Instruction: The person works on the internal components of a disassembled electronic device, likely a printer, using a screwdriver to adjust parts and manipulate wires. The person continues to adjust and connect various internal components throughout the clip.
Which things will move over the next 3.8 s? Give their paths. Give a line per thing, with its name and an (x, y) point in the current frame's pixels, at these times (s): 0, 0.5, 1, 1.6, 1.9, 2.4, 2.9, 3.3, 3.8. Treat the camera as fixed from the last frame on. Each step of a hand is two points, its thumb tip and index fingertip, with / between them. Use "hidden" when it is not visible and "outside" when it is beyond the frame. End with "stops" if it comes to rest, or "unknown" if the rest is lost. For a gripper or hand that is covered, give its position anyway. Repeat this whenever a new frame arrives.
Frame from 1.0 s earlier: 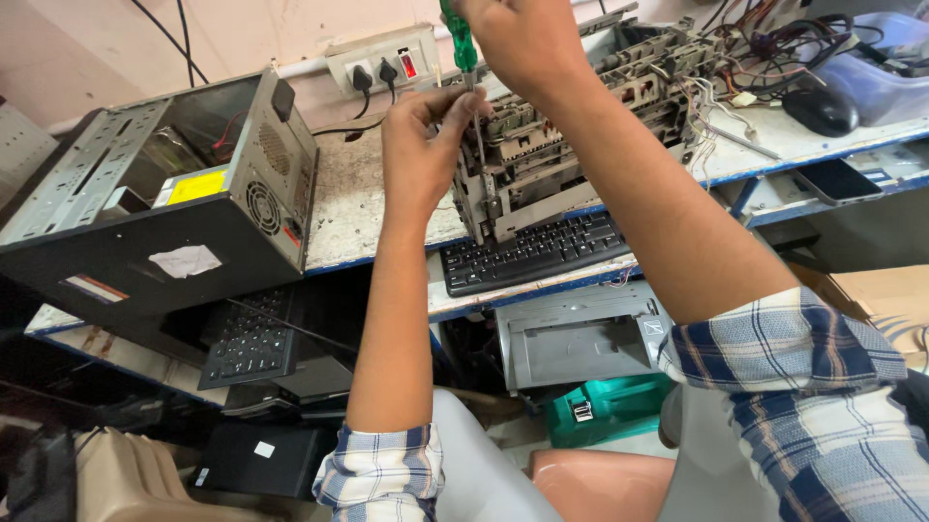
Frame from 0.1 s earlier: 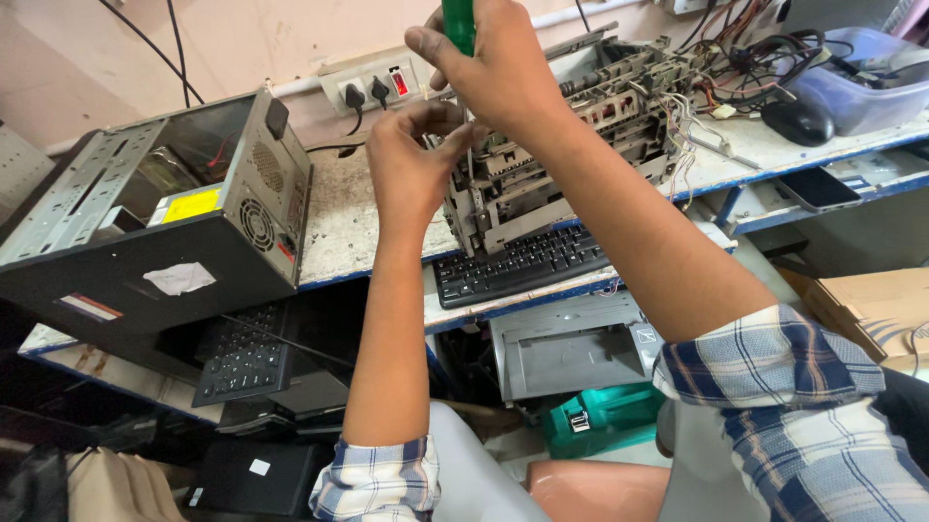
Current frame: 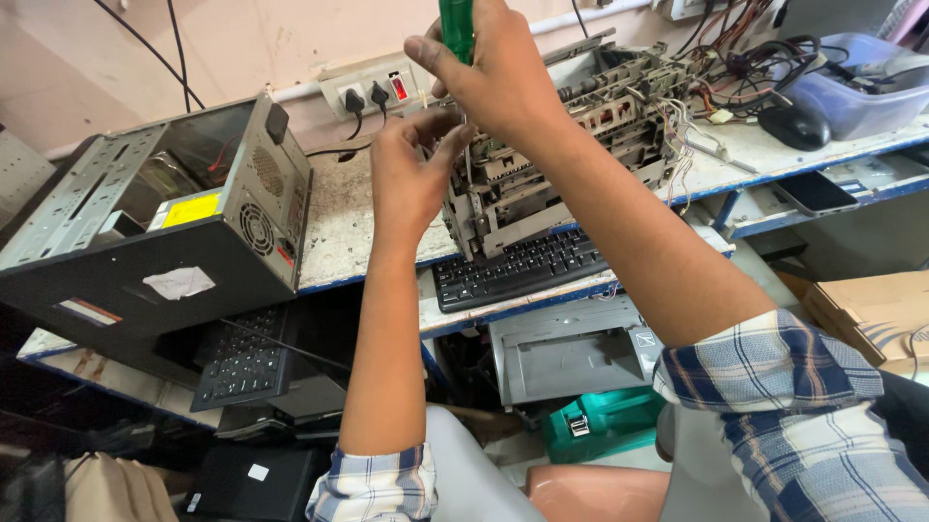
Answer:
green-handled screwdriver: (459, 43) (467, 56) (570, 122) (663, 187) (692, 223) (655, 240) (606, 263) (592, 266) (606, 265)
left hand: (471, 133)/(466, 124) (482, 157)/(448, 146) (477, 185)/(478, 172) (492, 189)/(486, 187) (435, 218)/(430, 215) (367, 228)/(363, 226) (367, 224)/(364, 218) (363, 224)/(357, 219) (572, 152)/(531, 114)
right hand: (412, 47)/(441, 40) (424, 58)/(448, 32) (519, 126)/(554, 66) (647, 184)/(672, 156) (676, 217)/(695, 196) (636, 241)/(653, 223) (581, 278)/(597, 254) (578, 276)/(581, 260) (585, 272)/(594, 244)

